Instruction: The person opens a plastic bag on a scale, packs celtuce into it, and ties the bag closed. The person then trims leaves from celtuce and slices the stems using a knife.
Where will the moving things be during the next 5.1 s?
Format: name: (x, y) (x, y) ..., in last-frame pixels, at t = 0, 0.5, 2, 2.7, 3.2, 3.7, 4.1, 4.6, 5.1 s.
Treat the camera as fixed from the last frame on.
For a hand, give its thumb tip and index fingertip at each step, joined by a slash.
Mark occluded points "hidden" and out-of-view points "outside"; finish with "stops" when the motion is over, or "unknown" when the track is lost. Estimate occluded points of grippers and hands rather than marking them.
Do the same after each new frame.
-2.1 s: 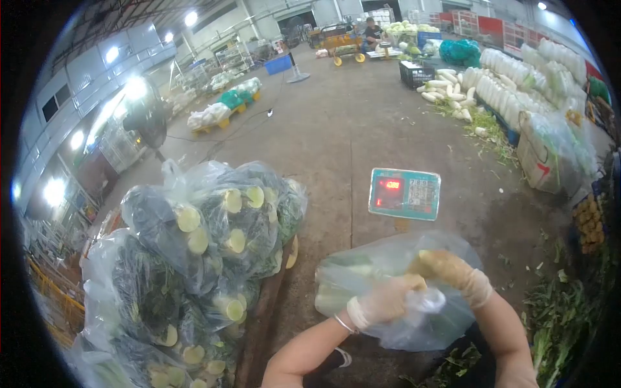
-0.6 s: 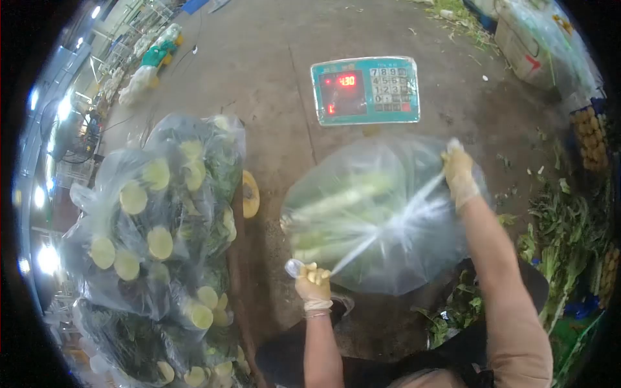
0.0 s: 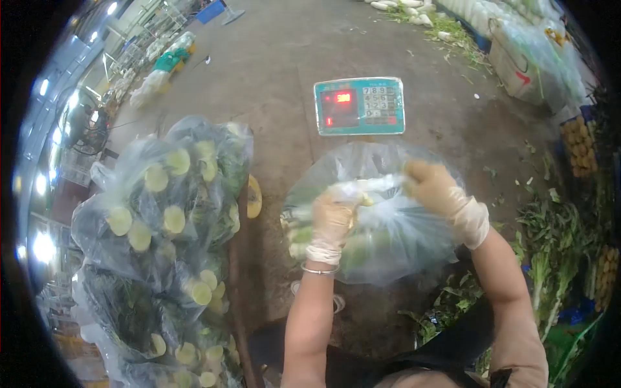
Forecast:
clear plastic bag of celtuce: (374, 215) (368, 214) (337, 250) (364, 215) (366, 208) (361, 224) (329, 249) (339, 250) hidden
left hand: (368, 207)/(360, 182) (328, 200)/(316, 182) (389, 213)/(393, 204) (351, 277)/(344, 265) (345, 266)/(336, 265) (326, 281)/(322, 273) (384, 285)/(378, 283) (413, 290)/(407, 274) outside
right hand: (401, 175)/(395, 170) (331, 233)/(338, 204) (388, 255)/(375, 235) (403, 159)/(406, 152) (395, 180)/(390, 176) (388, 243)/(387, 215) (377, 242)/(374, 231) (399, 353)/(395, 287) unknown

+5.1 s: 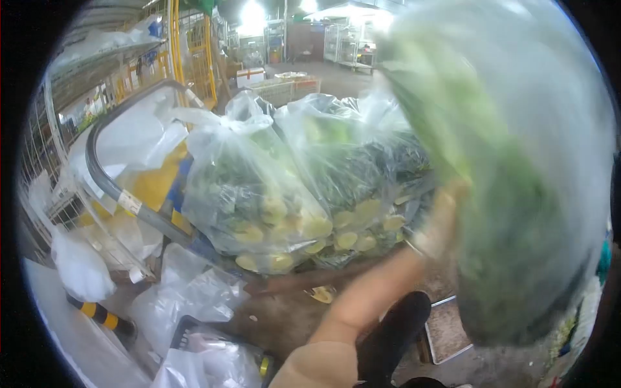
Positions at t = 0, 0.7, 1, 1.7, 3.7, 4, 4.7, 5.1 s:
clear plastic bag of celtuce: (505, 170) (342, 153) (383, 150) (380, 140) hidden hidden hidden hidden
left hand: (453, 179)/(470, 183) (264, 122)/(255, 110) (386, 214)/(395, 182) (421, 242)/(441, 208) unknown
right hand: (572, 112)/(564, 68) (565, 254)/(568, 229) (552, 306)/(554, 300) (528, 374)/(528, 371) unknown

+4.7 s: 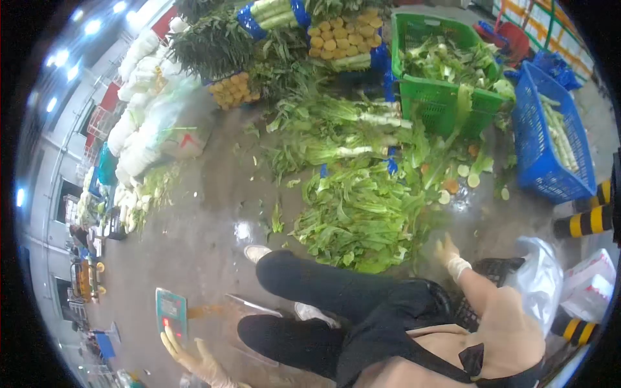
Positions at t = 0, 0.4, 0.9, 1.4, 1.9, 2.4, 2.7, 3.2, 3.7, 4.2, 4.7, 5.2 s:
curved knife: hidden hidden hidden hidden (445, 120) (440, 122) (437, 122) (446, 127) (440, 125) (429, 119) (431, 124) (417, 114)
long leafy celtuce stalk: (380, 120) (380, 120) (380, 120) (380, 120) (391, 132) (358, 170) (362, 167) stops
leafy celtuce stalk: hidden hidden hidden hidden hidden hidden hidden (389, 139) (379, 143) (374, 149) (378, 146) (368, 152)
left hand: (196, 344)/(166, 330) (194, 318)/(166, 304) (235, 209)/(224, 173) (366, 116)/(370, 100) (381, 131)/(387, 124) (353, 170)/(357, 166) (399, 136)/(401, 121) (389, 146)/(392, 138) (370, 147)/(371, 137) (379, 156)/(378, 146) (384, 154)/(386, 149) (384, 157)/(385, 143)
right hand: (438, 244)/(441, 237) (450, 188)/(450, 188) (448, 174)/(449, 165) (419, 185)/(418, 186) (438, 167)/(441, 166) (433, 166)/(433, 167) (431, 166)/(431, 170) (437, 169)/(436, 171) (435, 169)/(433, 172) (429, 167)/(426, 169) (428, 167)/(425, 170) (415, 151)/(419, 154)

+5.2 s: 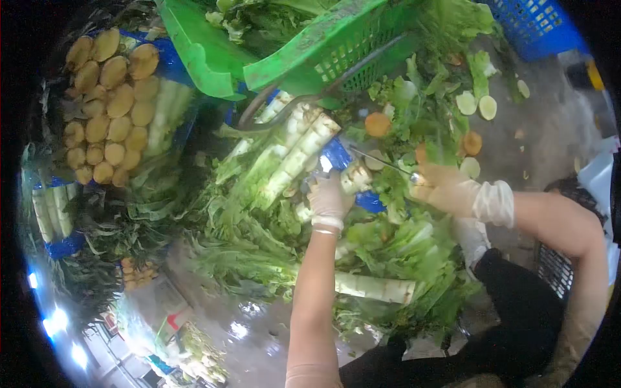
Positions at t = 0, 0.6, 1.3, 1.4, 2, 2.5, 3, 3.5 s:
curved knife: (393, 167) (330, 204) (436, 150) (444, 157) (407, 187) (324, 205) (417, 160) (439, 155)
thick leafy celtuce stalk: (335, 192) (316, 204) (295, 248) (311, 240) (335, 219) stops
thick leafy celtuce stalk: (301, 155) (301, 155) (301, 155) (301, 155) (311, 172) (308, 201) (289, 239) (321, 173)
left hand: (352, 196)/(333, 173) (334, 216)/(320, 194) (323, 262)/(308, 221) (331, 263)/(319, 217) (327, 174)/(312, 155) (323, 211)/(309, 190) (308, 252)/(293, 219) (305, 142)/(284, 123)
right hand: (413, 191)/(417, 176) (351, 228)/(359, 218) (411, 170)/(417, 169) (435, 168)/(441, 165) (397, 203)/(403, 199) (348, 220)/(354, 216) (403, 177)/(408, 176) (424, 183)/(427, 181)

